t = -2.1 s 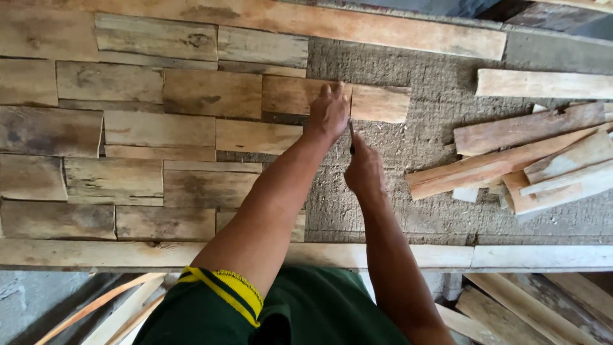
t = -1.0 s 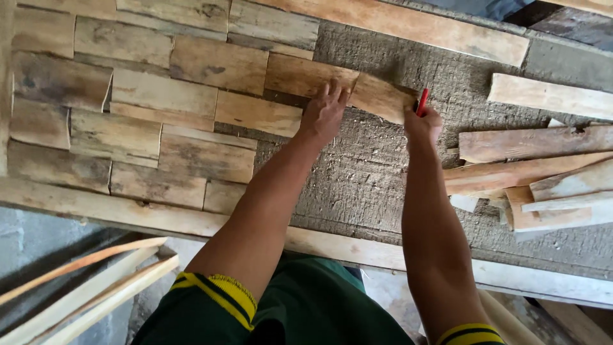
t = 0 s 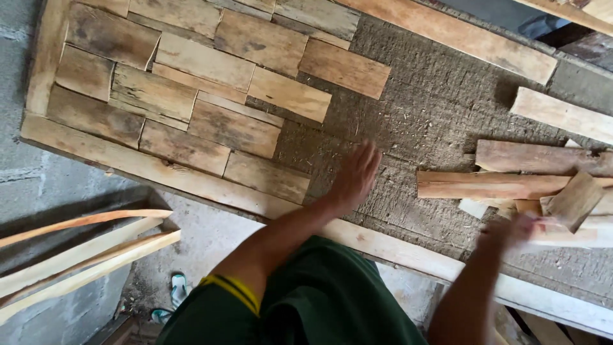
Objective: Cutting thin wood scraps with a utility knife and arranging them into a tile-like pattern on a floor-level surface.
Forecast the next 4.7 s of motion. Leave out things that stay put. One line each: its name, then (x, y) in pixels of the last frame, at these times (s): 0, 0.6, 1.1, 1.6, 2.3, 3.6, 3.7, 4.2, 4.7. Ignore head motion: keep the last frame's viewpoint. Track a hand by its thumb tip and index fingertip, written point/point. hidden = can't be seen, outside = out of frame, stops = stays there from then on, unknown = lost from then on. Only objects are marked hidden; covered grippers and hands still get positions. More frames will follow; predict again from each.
red utility knife: (536, 222) (377, 176) (385, 182) (382, 152) (314, 111) (322, 112) (324, 113) (328, 114) (337, 115)
left hand: (373, 171)/(379, 147) (348, 212)/(353, 195) (345, 217)/(355, 200) (317, 154)/(319, 139) (281, 117)/(283, 96) stops
right hand: (517, 205)/(505, 211) (374, 189)/(386, 181) (380, 192)/(392, 184) (386, 164)/(383, 154) (323, 111)/(318, 109) (340, 114)/(326, 112) (343, 116)/(329, 112) (348, 116)/(333, 114) (354, 118)/(340, 116)

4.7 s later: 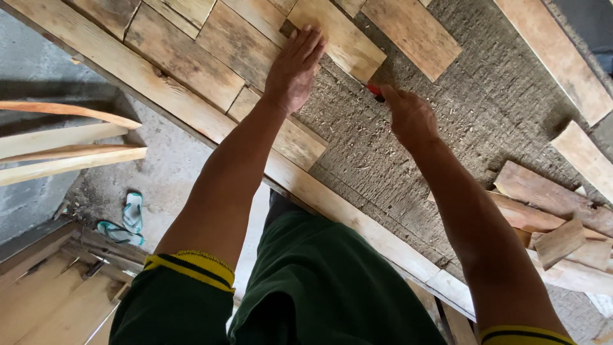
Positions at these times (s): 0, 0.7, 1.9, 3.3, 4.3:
red utility knife: (374, 90) (420, 119) (346, 100) (361, 85) (360, 85)
pale yellow wood tile: (338, 37) (335, 37) (330, 48) stops
left hand: (306, 60)/(325, 37) (306, 62)/(322, 40) (309, 75)/(313, 50) stops
right hand: (393, 101)/(377, 92) (427, 126)/(418, 114) (340, 99)/(344, 98) (355, 92)/(376, 67) (354, 95)/(377, 71)

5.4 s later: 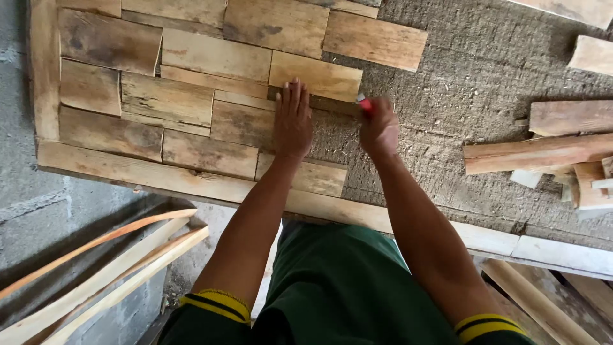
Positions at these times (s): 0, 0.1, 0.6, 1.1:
red utility knife: (365, 104) (375, 100) (357, 99) (579, 153)
right hand: (360, 111)/(367, 112) (376, 98)/(375, 104) (358, 103)/(371, 102) (553, 141)/(561, 134)

